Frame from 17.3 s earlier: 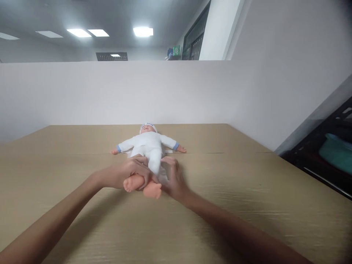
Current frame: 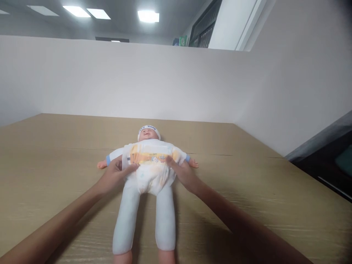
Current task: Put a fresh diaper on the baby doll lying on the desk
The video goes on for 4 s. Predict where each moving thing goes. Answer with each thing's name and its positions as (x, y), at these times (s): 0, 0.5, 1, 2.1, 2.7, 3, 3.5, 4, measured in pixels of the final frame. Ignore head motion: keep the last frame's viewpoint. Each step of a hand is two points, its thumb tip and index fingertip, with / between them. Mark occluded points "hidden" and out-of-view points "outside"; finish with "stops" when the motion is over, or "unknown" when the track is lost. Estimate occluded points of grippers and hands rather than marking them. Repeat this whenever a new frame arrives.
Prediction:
left hand: (137, 164)/(136, 166) (140, 152)/(141, 150) (135, 150)/(139, 150) (171, 161)/(170, 157) (164, 154)/(169, 150) (162, 149)/(169, 147) (161, 151)/(165, 158) (167, 168)/(166, 160)
right hand: (164, 157)/(158, 154) (162, 150)/(158, 150) (163, 151)/(166, 156) (176, 162)/(175, 159) (175, 167)/(175, 167) (171, 173)/(177, 173) (174, 175)/(179, 176) unknown

